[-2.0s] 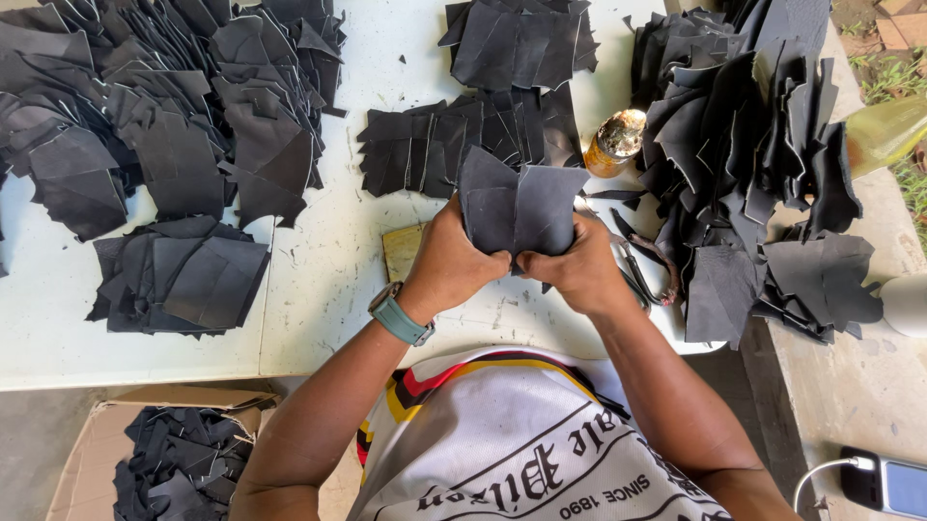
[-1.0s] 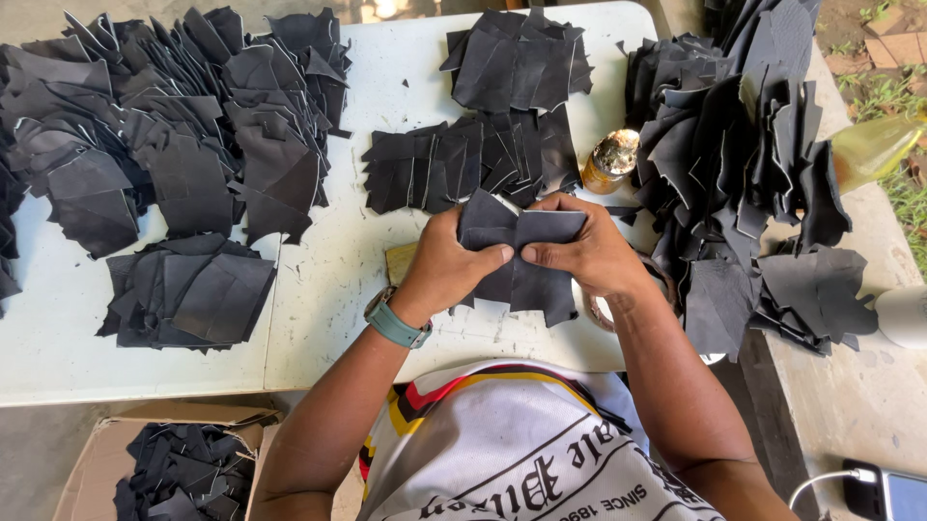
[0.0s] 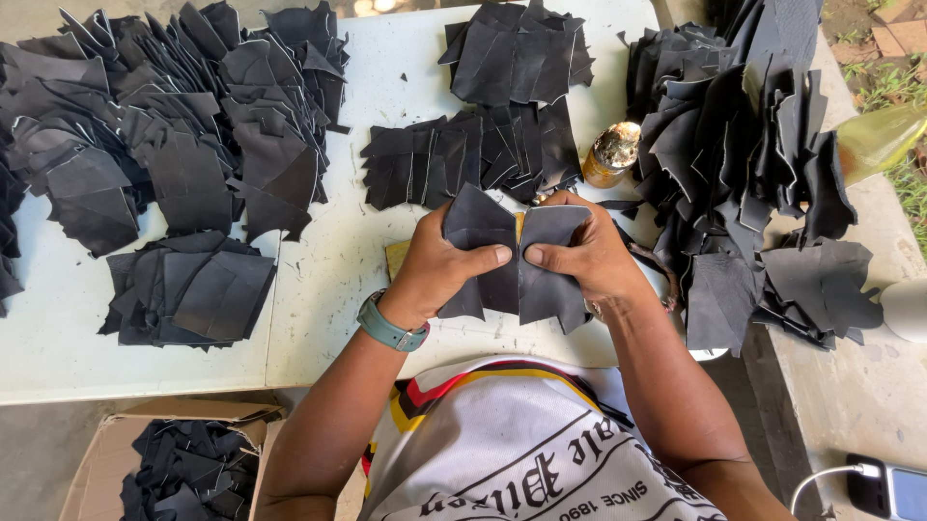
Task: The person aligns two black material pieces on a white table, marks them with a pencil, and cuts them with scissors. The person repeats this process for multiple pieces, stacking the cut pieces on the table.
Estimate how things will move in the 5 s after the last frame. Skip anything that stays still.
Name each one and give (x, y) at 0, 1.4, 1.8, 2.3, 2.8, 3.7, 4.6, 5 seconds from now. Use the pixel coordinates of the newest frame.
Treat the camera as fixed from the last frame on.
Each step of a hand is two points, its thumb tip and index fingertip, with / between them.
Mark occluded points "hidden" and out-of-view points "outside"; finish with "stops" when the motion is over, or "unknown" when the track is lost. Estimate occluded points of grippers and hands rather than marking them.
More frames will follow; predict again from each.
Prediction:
black leather patchwork panel: (517, 263) (516, 256) (518, 259) (511, 264) (507, 261) (482, 262) (472, 252) (473, 254)
left hand: (504, 251)/(499, 220) (504, 222)/(501, 210) (500, 232)/(501, 226) (502, 256)/(493, 220) (496, 252)/(486, 233) (475, 267)/(463, 216) stops
right hand: (530, 253)/(537, 227) (527, 225)/(535, 215) (518, 235)/(525, 234) (526, 250)/(527, 227) (513, 257)/(518, 248) (503, 295)/(501, 235) (492, 288)/(485, 237) (495, 290)/(485, 241)

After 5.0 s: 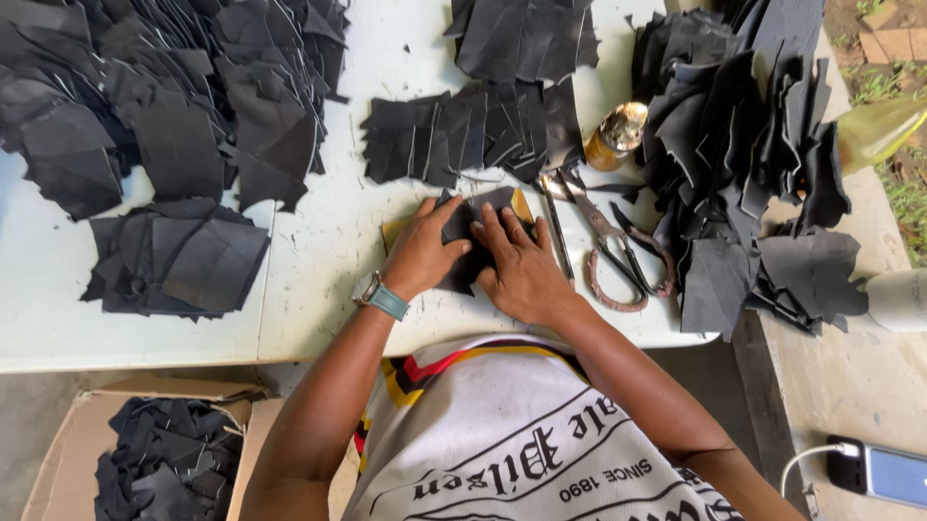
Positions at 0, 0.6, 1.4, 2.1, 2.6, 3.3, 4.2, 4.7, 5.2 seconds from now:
left hand: (468, 246)/(456, 193) (465, 242)/(458, 205) (463, 238)/(457, 215) (461, 241)/(455, 215) (461, 243)/(455, 217) (460, 242)/(447, 193) (466, 242)/(439, 172) stops
right hand: (490, 273)/(482, 223) (479, 247)/(473, 199) (469, 237)/(470, 187) (474, 251)/(483, 186) (483, 266)/(491, 201) (495, 265)/(492, 196) (483, 215)/(467, 172) (481, 217)/(460, 183) (524, 218)/(499, 161)

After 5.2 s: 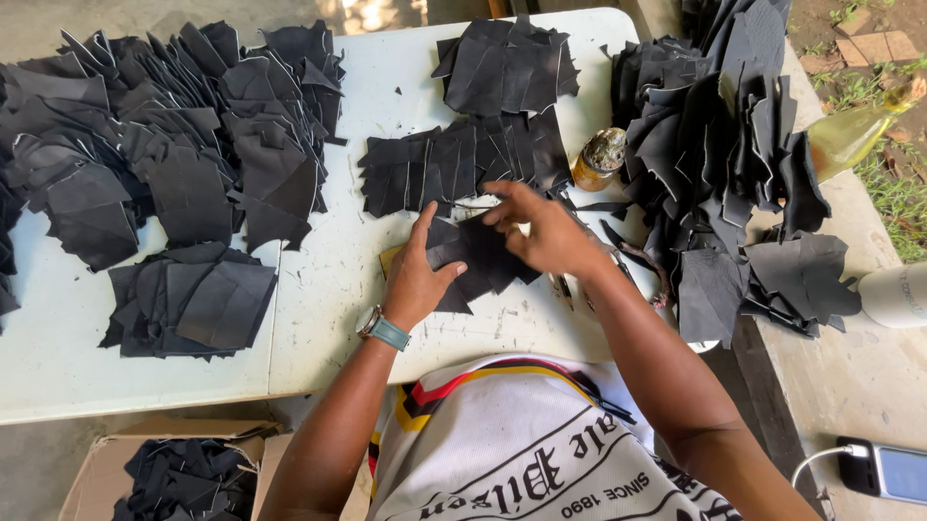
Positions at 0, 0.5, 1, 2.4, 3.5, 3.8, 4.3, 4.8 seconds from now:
black leather patchwork panel: (475, 258) (474, 254) (470, 280) (439, 177) (437, 153) (437, 154) (439, 157) (462, 182)
scissors with wrapped handles: (623, 263) (623, 263) (623, 263) (601, 270) (525, 271) (524, 270) (523, 268) (530, 264)
left hand: (464, 268)/(429, 201) (454, 261)/(424, 205) (444, 263)/(443, 244) (409, 202)/(416, 173) (397, 168)/(391, 131) (397, 174)/(390, 135) (399, 174)/(394, 134) (421, 196)/(417, 157)
right hand: (519, 241)/(491, 188) (536, 317)/(492, 260) (481, 271)/(463, 232) (624, 322)/(611, 298) (496, 278)/(509, 278) (496, 278)/(511, 287) (500, 283)/(507, 289) (506, 277)/(509, 284)

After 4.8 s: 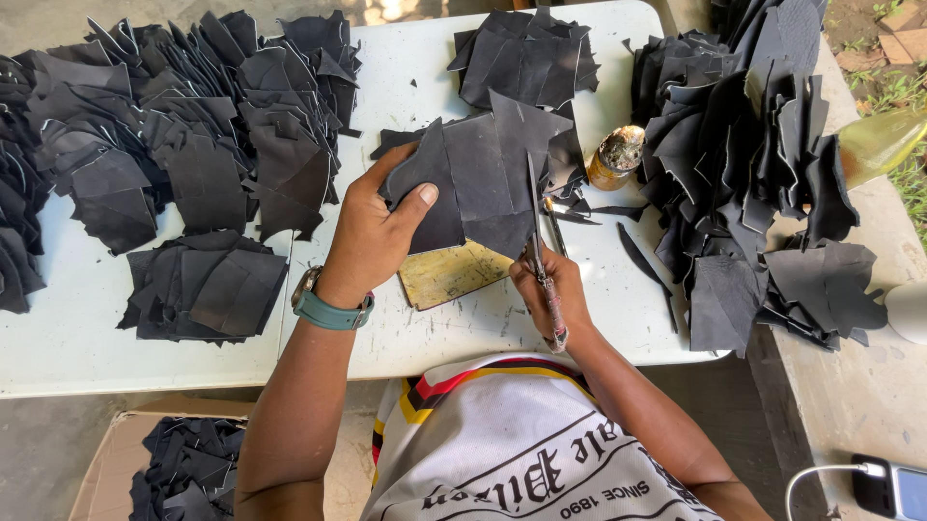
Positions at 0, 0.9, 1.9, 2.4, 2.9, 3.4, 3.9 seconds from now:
black leather patchwork panel: (475, 177) (493, 232) (516, 218) (573, 210) (524, 55) stops
scissors with wrapped handles: (540, 263) (559, 254) (602, 284) (602, 284) (586, 250) (621, 236) (620, 241)
small black leather offcut: hidden hidden hidden hidden (515, 236) (523, 218) (524, 233)
left hand: (433, 190)/(430, 151) (462, 230)/(463, 197) (504, 251)/(497, 222) (544, 219)/(554, 209) (507, 148)/(489, 127) (542, 267)/(529, 247) (523, 234)/(520, 219)
right hand: (518, 274)/(520, 281) (536, 263)/(522, 248) (572, 255)/(593, 211) (619, 221)/(675, 155) (598, 278)/(598, 230) (642, 280)/(629, 216) (614, 267)/(627, 230)

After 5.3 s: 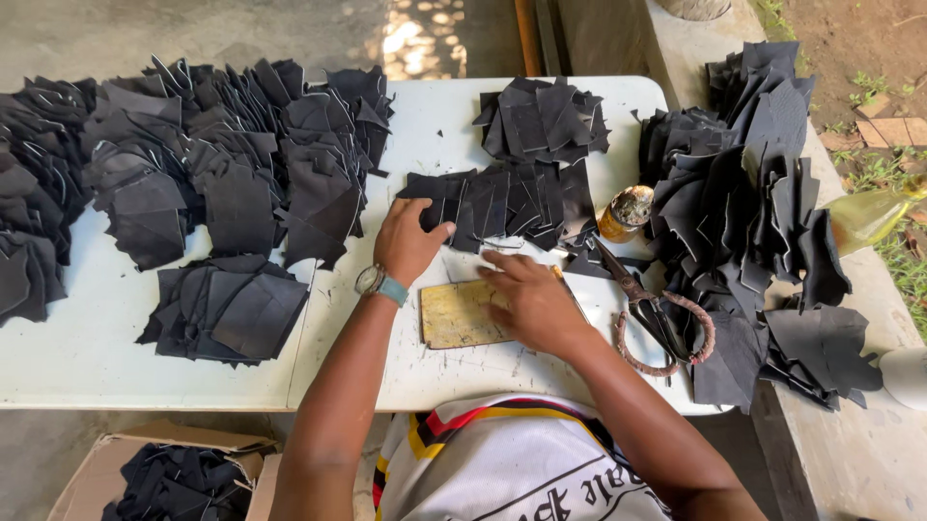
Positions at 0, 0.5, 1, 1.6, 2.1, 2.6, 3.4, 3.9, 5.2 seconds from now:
yellow rectangular board: (471, 313) (485, 312) (510, 311) stops
jagged black leather piece: (423, 200) (398, 179) (509, 245) (478, 297) (436, 281) stops
four-sided black leather piece: hidden hidden (506, 240) (537, 296) (530, 304) (512, 308) (537, 294) (527, 287) (546, 281)
left hand: (453, 227)/(429, 202) (385, 189)/(385, 177) (485, 276)/(490, 256) (463, 281)/(455, 271) (510, 307)/(502, 272) (499, 308)/(489, 275) (502, 278)/(500, 248) (502, 266)/(497, 255) (473, 234)/(472, 211)
right hand: (490, 311)/(481, 269) (445, 284)/(444, 248) (505, 261)/(502, 232) (542, 303)/(546, 289) (542, 299)/(536, 293) (546, 299)/(546, 284) (547, 295)/(545, 271) (585, 269)/(547, 264) (543, 293)/(545, 265)

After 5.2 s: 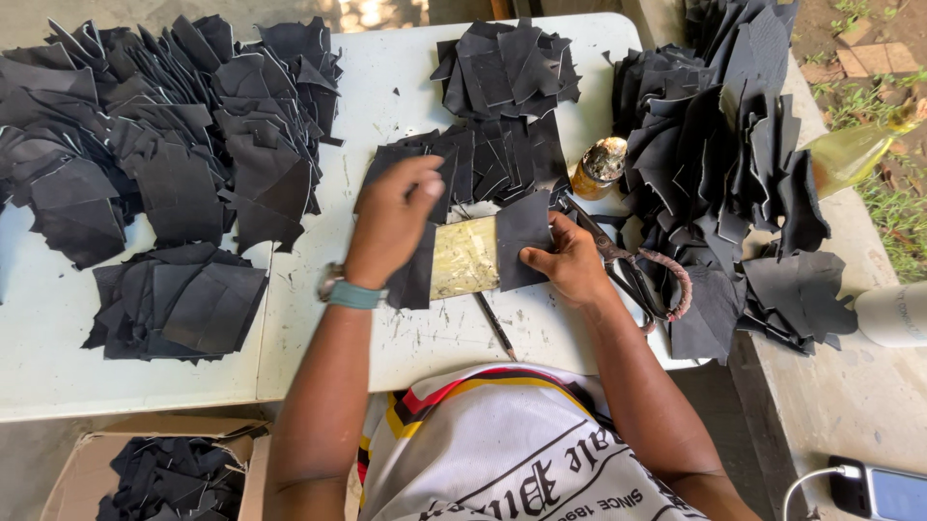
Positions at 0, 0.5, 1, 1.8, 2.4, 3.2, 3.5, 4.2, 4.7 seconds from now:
jagged black leather piece: (411, 272) (440, 250) (473, 245) stops
left hand: (441, 198)/(438, 173) (425, 230)/(419, 215) (467, 207)/(466, 198) (464, 211)/(464, 203) (464, 212)/(466, 204) (465, 210)/(467, 202) (464, 209)/(464, 202) (472, 194)/(470, 197) (458, 158)/(459, 183)

